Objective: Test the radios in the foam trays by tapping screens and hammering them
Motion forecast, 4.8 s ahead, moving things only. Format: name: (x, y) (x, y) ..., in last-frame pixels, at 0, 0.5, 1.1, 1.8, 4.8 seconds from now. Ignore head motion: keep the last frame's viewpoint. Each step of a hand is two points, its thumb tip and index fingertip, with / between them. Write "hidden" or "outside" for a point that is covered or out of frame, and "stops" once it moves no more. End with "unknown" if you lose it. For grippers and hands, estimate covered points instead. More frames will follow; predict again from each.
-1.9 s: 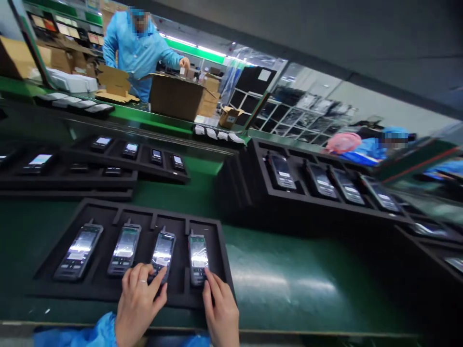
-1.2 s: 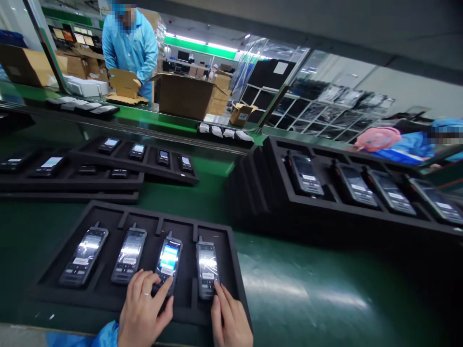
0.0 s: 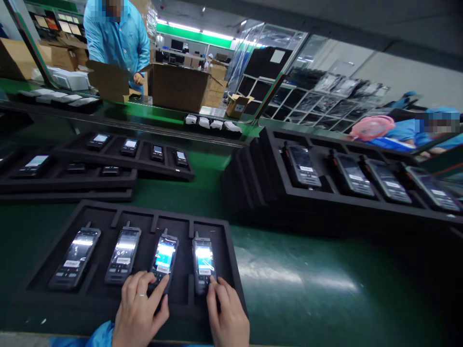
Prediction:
black foam tray with four radios: (130, 154) (130, 154) (130, 154) (130, 154) (146, 153)
left hand: (161, 290)/(166, 277) (169, 270)/(164, 242) (171, 265)/(173, 249) (167, 264)/(167, 246) (86, 140)/(87, 142)
right hand: (211, 289)/(209, 279) (210, 271)/(215, 252) (216, 269)/(218, 247) (213, 268)/(210, 249) unknown

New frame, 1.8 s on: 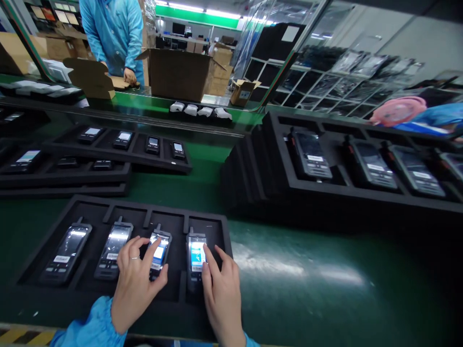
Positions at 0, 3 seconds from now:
black foam tray with four radios: (123, 147) (143, 147)
left hand: (159, 260)/(158, 241) (78, 134)/(79, 136)

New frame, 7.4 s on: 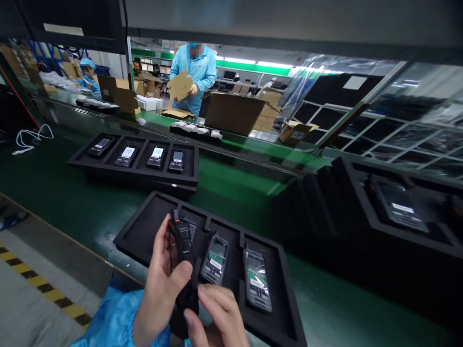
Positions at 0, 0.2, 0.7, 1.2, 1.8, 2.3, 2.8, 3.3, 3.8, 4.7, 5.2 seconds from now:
black handheld radio: (169, 244) (183, 263) (192, 272) (196, 273) (199, 272) (192, 258) (154, 218) stops
black handheld radio: (188, 231) (188, 231) (188, 231) (188, 231) (188, 231) (188, 231) (188, 231) (204, 277) (201, 284) (204, 276) (204, 277)
right hand: (196, 305)/(197, 292) (201, 305)/(192, 292) (195, 312)/(200, 262) (197, 314)/(203, 266) (201, 305)/(203, 259) (193, 291)/(202, 258) (250, 279)/(242, 268) (215, 309)/(217, 292) unknown

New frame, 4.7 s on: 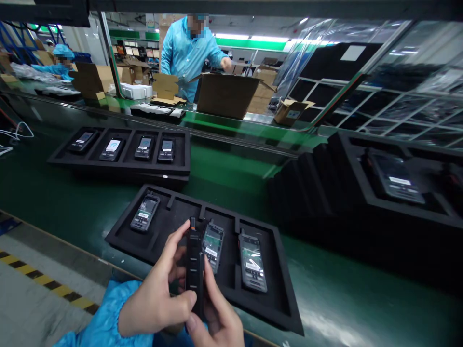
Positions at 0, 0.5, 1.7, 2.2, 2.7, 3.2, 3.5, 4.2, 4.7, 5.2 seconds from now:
black handheld radio: (195, 268) (194, 269) (177, 225) stops
black handheld radio: (212, 247) (212, 247) (208, 250) (195, 280) (193, 273) (194, 269) (199, 270) (231, 245) stops
black handheld radio: (252, 261) (252, 261) (252, 261) (252, 261) (252, 261) (252, 261) (252, 261) (259, 262) (257, 262) (198, 276)
left hand: (199, 288)/(184, 223) (199, 294)/(189, 230) (208, 243)/(197, 215) unknown
right hand: (190, 308)/(200, 260) (194, 301)/(201, 260) (208, 265)/(217, 251) (205, 300)/(201, 300) (193, 310)/(200, 262) (195, 303)/(201, 258) (199, 306)/(201, 258) (252, 268)/(258, 249) (250, 265)/(268, 255) (220, 310)/(221, 301)

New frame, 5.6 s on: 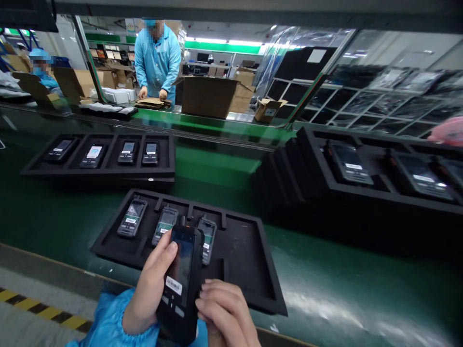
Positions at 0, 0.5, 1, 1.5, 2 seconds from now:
black handheld radio: (179, 283) (176, 282) (195, 283) stops
left hand: (174, 238)/(176, 230) (167, 239)/(170, 231) (176, 243)/(177, 223) (197, 310)/(178, 229) (196, 301)/(180, 228)
right hand: (203, 306)/(193, 304) (203, 316)/(196, 297) (214, 329)/(195, 255) (180, 311)/(198, 257) (181, 307)/(198, 254)

